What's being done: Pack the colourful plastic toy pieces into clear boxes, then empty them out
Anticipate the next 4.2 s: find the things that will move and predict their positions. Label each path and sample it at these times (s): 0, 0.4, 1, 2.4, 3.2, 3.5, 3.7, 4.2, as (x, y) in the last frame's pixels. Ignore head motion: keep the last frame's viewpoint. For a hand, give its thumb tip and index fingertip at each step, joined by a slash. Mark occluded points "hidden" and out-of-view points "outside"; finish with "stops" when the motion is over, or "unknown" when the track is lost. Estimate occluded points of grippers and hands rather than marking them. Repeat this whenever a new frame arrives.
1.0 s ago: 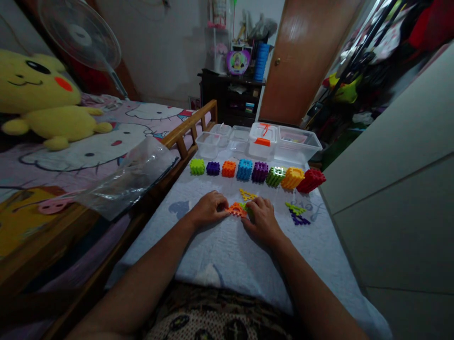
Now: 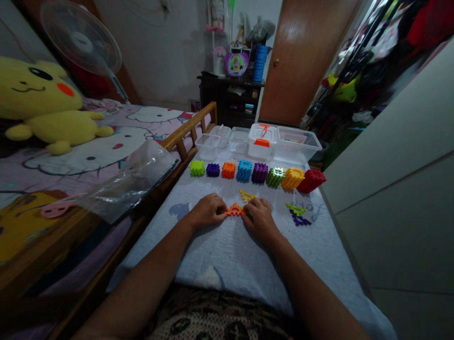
orange triangle piece: (233, 211) (234, 209) (221, 170) (230, 165) stops
orange triangle piece: (236, 212) (235, 211) (221, 171) (230, 166) hidden hidden hidden hidden
yellow triangle piece: (250, 203) (250, 203) (250, 203) (250, 203) (250, 203) (261, 206) stops
left hand: (226, 214)/(225, 216) (226, 213)/(224, 214) (221, 174)/(220, 174) (227, 168)/(224, 171) (235, 185)/(237, 186) (243, 200)/(250, 196) (242, 201)/(245, 198) (239, 203)/(236, 200)
right hand: (243, 214)/(242, 214) (242, 214)/(241, 213) (246, 214)/(245, 210) (248, 215)/(247, 210) (270, 203)/(265, 200) (264, 209)/(264, 208) (263, 210)/(264, 210) (265, 215)/(266, 211)

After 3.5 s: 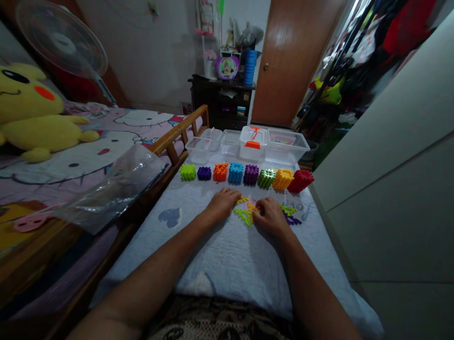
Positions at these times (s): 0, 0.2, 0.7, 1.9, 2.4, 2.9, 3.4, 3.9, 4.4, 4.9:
yellow triangle piece: (241, 200) (237, 201) (231, 200) (237, 198) (238, 202) (243, 202) (242, 203) (244, 204) (251, 202) (285, 172)
yellow triangle piece: (252, 208) (251, 207) (253, 208) (253, 202) (244, 201) (245, 201) (243, 202) (245, 203) (252, 201) (286, 171)
left hand: (234, 202)/(242, 198) (234, 203)/(237, 200) (231, 205)/(228, 203) (233, 202)/(232, 201) (235, 207)/(238, 203) (237, 204)/(236, 204) (236, 204)/(236, 203) (237, 203)/(237, 203) (232, 201)/(236, 198) (231, 201)/(235, 198)
right hand: (256, 210)/(256, 209) (255, 211)/(256, 212) (257, 216)/(258, 212) (254, 208)/(253, 196) (247, 204)/(245, 192) (253, 201)/(246, 192) (252, 204)/(247, 203) (254, 204)/(250, 203) (260, 205)/(258, 202) (291, 177)/(292, 176)

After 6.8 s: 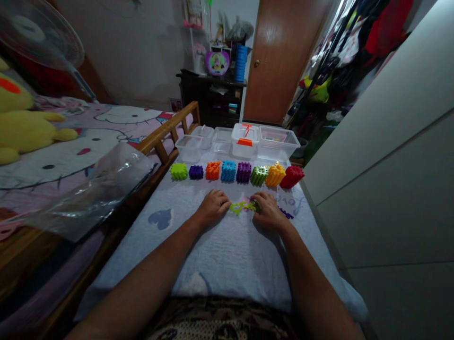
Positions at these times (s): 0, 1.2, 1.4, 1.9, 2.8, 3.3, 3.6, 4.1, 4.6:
lime green triangle piece: (236, 209) (237, 208) (238, 208) (238, 208) (233, 203) (179, 168) (178, 165) (179, 166) hidden
lime green triangle piece: (249, 206) (238, 207) (239, 207) (239, 207) (234, 202) (180, 166) stops
dark purple triangle piece: (287, 214) (287, 214) (287, 214) (287, 214) (287, 214) (287, 214) (287, 214) (287, 214) (280, 206)
left hand: (231, 203)/(230, 206) (232, 209)/(233, 206) (232, 209)/(233, 205) (231, 209)/(231, 207) (225, 205)/(226, 204) (173, 173)/(173, 170) (172, 170)/(171, 168) (172, 172)/(170, 170) (211, 193)/(211, 187)
right hand: (257, 213)/(250, 201) (247, 207)/(241, 201) (247, 205)/(241, 203) (245, 205)/(241, 204) (251, 205)/(244, 201) (251, 206)/(245, 203) (251, 206)/(245, 203) (250, 206)/(244, 203) (277, 208)/(279, 208)

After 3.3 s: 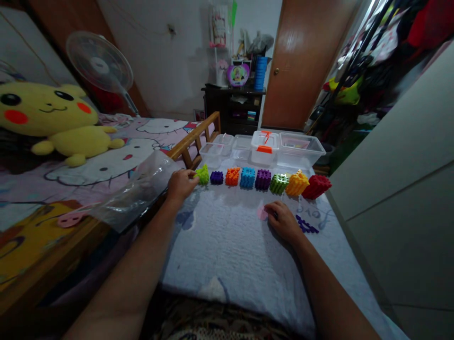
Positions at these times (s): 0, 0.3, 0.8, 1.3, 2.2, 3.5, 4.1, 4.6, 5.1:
dark purple triangle piece: (306, 226) (306, 226) (306, 226) (302, 218) (263, 219) (217, 175) stops
left hand: (197, 178)/(197, 175) (196, 175)/(195, 173) (196, 176)/(194, 174) (230, 199)/(231, 193) (255, 221)/(253, 219) (216, 184)/(214, 182) (215, 179)/(212, 179) (223, 192)/(224, 189) (217, 174)/(220, 171)
right hand: (270, 215)/(264, 211) (270, 215)/(264, 211) (269, 215)/(263, 211) (299, 220)/(301, 219) (279, 210)/(274, 207) (277, 213)/(273, 211) (277, 214)/(273, 212) (277, 214)/(273, 212) (254, 200)/(248, 198)

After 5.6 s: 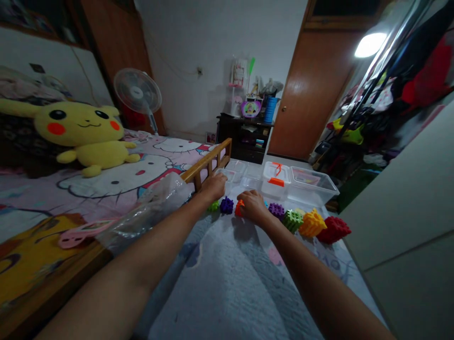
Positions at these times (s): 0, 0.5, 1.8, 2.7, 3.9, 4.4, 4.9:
stack of lime green pieces: (214, 206) (214, 206) (213, 204) (214, 203) (264, 232) (284, 243) (279, 244)
small clear plastic box: (225, 179) (224, 179) (270, 258) (270, 258) (270, 258) stops
left hand: (222, 185)/(227, 181) (225, 180)/(227, 184) (214, 213)/(216, 188) (210, 211)/(218, 188) (252, 244)/(275, 208) (271, 254)/(294, 220) (267, 256)/(288, 223)
right hand: (242, 206)/(237, 202) (239, 198)/(233, 188) (298, 282)/(285, 257) (292, 270)/(293, 245) (290, 271)/(287, 247) (289, 271)/(286, 247) (265, 274)/(294, 237)

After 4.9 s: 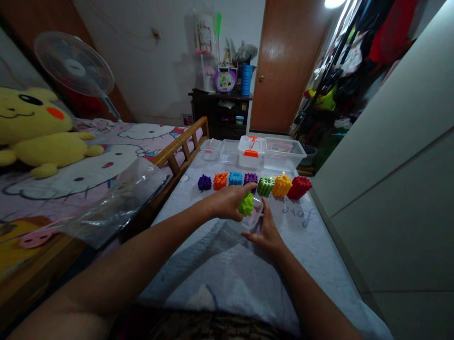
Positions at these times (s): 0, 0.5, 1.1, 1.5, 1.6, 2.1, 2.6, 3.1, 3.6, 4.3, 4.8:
stack of lime green pieces: (246, 204) (251, 209) (245, 210) (241, 212) (242, 212) (239, 213) (239, 216) (239, 219) stops
small clear plastic box: (246, 217) (244, 219) (237, 221) (233, 223) (233, 223) (233, 225) (233, 226) (233, 226) (233, 225) (234, 224) (232, 218)
left hand: (239, 217)/(257, 186) (245, 222)/(255, 192) (238, 222)/(251, 192) (232, 223)/(249, 197) (234, 224)/(249, 197) (231, 223)/(250, 199) (232, 226)/(253, 204) (231, 223)/(257, 202) (231, 219)/(257, 200) (235, 212)/(252, 199) (228, 228)/(228, 228)
right hand: (241, 232)/(264, 198) (234, 234)/(265, 203) (241, 231)/(252, 211) stops

